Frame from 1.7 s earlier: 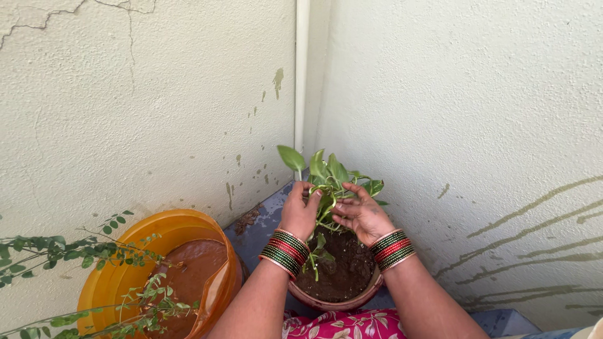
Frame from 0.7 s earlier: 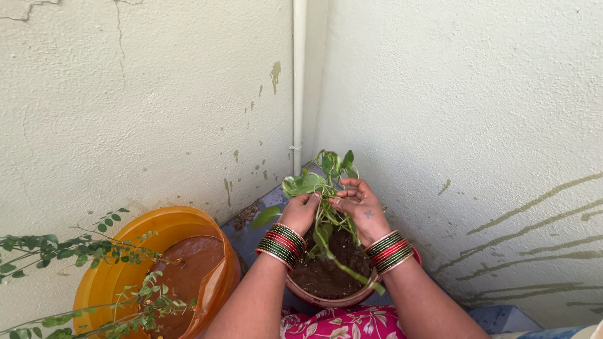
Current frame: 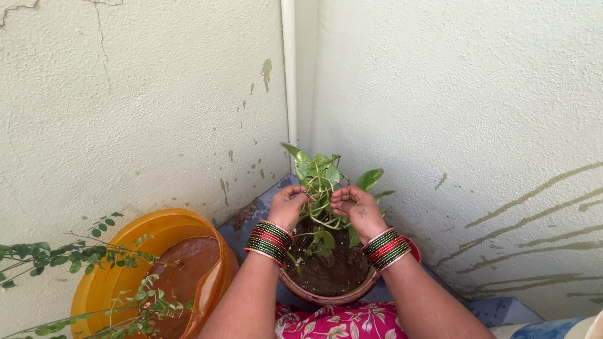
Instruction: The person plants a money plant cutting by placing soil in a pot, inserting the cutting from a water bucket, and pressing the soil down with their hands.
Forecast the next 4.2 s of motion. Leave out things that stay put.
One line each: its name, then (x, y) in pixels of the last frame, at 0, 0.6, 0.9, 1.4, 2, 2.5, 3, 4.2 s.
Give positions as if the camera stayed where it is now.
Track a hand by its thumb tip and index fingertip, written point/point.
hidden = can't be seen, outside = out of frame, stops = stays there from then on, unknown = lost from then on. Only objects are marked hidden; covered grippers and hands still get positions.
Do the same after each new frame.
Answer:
thin pale string: (320, 193) (319, 195) (322, 195) (320, 196) (313, 203) (318, 206) (320, 195) (318, 194)
right hand: (338, 204)/(334, 196) (332, 202)/(333, 196) (335, 200)/(334, 185) (333, 198)/(333, 190) (320, 207)/(320, 201) (322, 211)/(322, 203) (330, 196)/(331, 192) (324, 201)/(325, 197)

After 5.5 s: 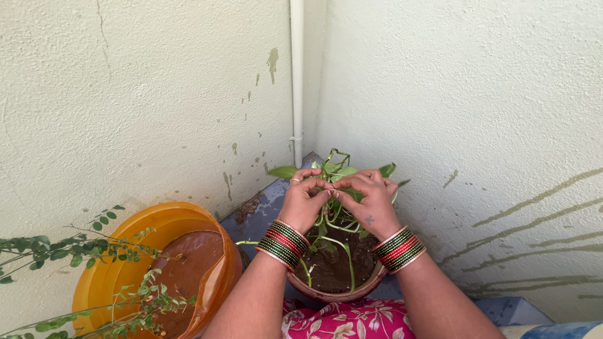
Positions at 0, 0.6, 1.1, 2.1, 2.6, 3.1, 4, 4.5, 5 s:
left hand: (330, 192)/(329, 190) (329, 192)/(327, 187) (333, 196)/(330, 190) (329, 200)/(328, 193) (330, 205)/(330, 192) (332, 201)/(332, 193) (330, 202)/(328, 195) (330, 200)/(328, 194) (329, 193)/(327, 191)
right hand: (337, 195)/(338, 189) (344, 190)/(340, 189) (341, 193)/(342, 189) (360, 189)/(354, 187) (342, 200)/(342, 193) (344, 197)/(346, 191) (355, 185)/(355, 180) (340, 202)/(343, 194) (337, 198)/(343, 196)

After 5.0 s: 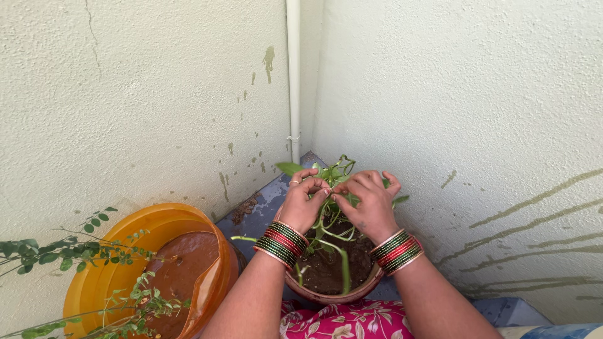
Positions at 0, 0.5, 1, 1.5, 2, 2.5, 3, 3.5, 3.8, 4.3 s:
bunch of money plant cuttings: (332, 193) (331, 193) (331, 196) (336, 198) (342, 196) (334, 192) (339, 195) (327, 194) (324, 194) (304, 179)
thin pale string: (331, 193) (330, 194) (330, 189) (338, 187) (351, 179) (365, 189) (397, 170) (444, 171) (485, 164) (528, 214)
left hand: (327, 193)/(324, 191) (326, 192)/(324, 192) (321, 185)/(320, 185) (328, 189)/(326, 189) (331, 202)/(315, 199) (316, 183)/(307, 181) (311, 183)/(304, 183) (293, 181)/(286, 179) (290, 179)/(283, 179) (277, 166)/(268, 166)
right hand: (334, 198)/(340, 195) (335, 198)/(340, 196) (341, 199)/(341, 194) (352, 190)/(350, 193) (370, 177)/(369, 177) (372, 193)/(373, 188) (453, 164)/(453, 162) (543, 160)/(541, 160) outside outside

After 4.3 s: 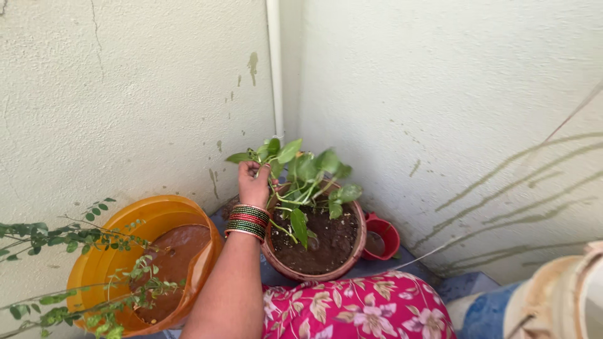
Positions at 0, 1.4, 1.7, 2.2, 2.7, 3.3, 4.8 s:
bunch of money plant cuttings: (294, 177) (292, 154) (285, 173) (281, 177) (282, 168) (276, 169) (285, 179)
left hand: (268, 164)/(260, 165) (276, 137)/(270, 130) (258, 171)/(257, 163) (260, 185)/(259, 175) (272, 190)/(269, 184) stops
right hand: (560, 123)/(561, 123) (328, 154)/(322, 152) (322, 175)/(320, 175) (286, 201)/(285, 193) (289, 188)/(280, 180) (291, 184)/(278, 176) (373, 190)/(370, 173)

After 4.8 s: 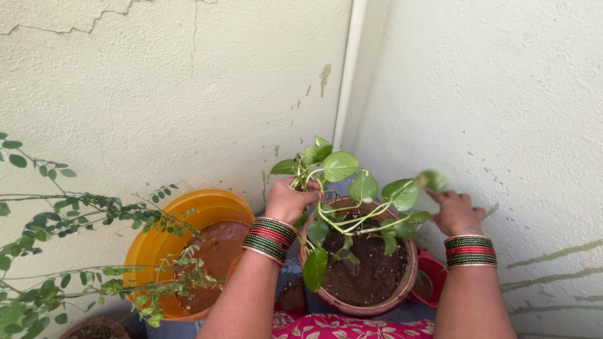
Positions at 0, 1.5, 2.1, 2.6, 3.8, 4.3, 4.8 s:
bunch of money plant cuttings: (337, 188) (333, 180) (274, 147) (331, 166) (349, 171) (354, 160) (347, 175)
left hand: (320, 195)/(317, 189) (327, 189)/(323, 177) (275, 156)/(267, 140) (333, 189)/(329, 174) (323, 188)/(323, 187) (319, 197)/(310, 172) (306, 179)/(308, 178)
right hand: (425, 214)/(424, 195) (341, 190)/(327, 198) (411, 178)/(403, 175) (356, 186)/(337, 195) (362, 184)/(355, 178) (382, 172)/(370, 166) (372, 180)/(362, 177)

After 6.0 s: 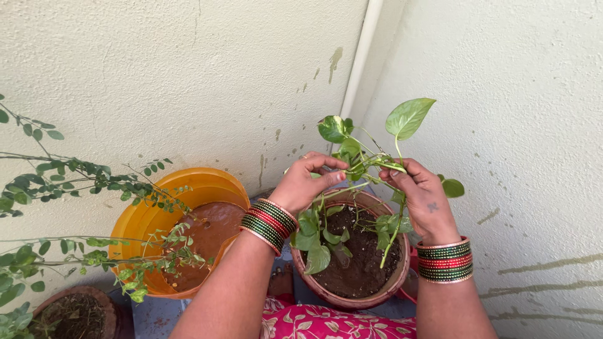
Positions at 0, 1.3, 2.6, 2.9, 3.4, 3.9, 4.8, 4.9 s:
bunch of money plant cuttings: (363, 165) (368, 157) (361, 166) (352, 179) (355, 188) (355, 188) (364, 184) (364, 185)
left hand: (343, 180)/(346, 169) (324, 209)/(321, 178) (332, 182)/(346, 174) (338, 180)/(342, 174) (336, 176)/(341, 162) (337, 182)/(344, 163) (321, 168)/(320, 157) (321, 168)/(321, 151)
right hand: (395, 173)/(386, 165) (409, 165)/(401, 160) (386, 170)/(387, 164) (350, 188)/(363, 169) (363, 188)/(363, 176) (367, 187)/(363, 173) (377, 183)/(365, 173) (373, 186)/(362, 175)

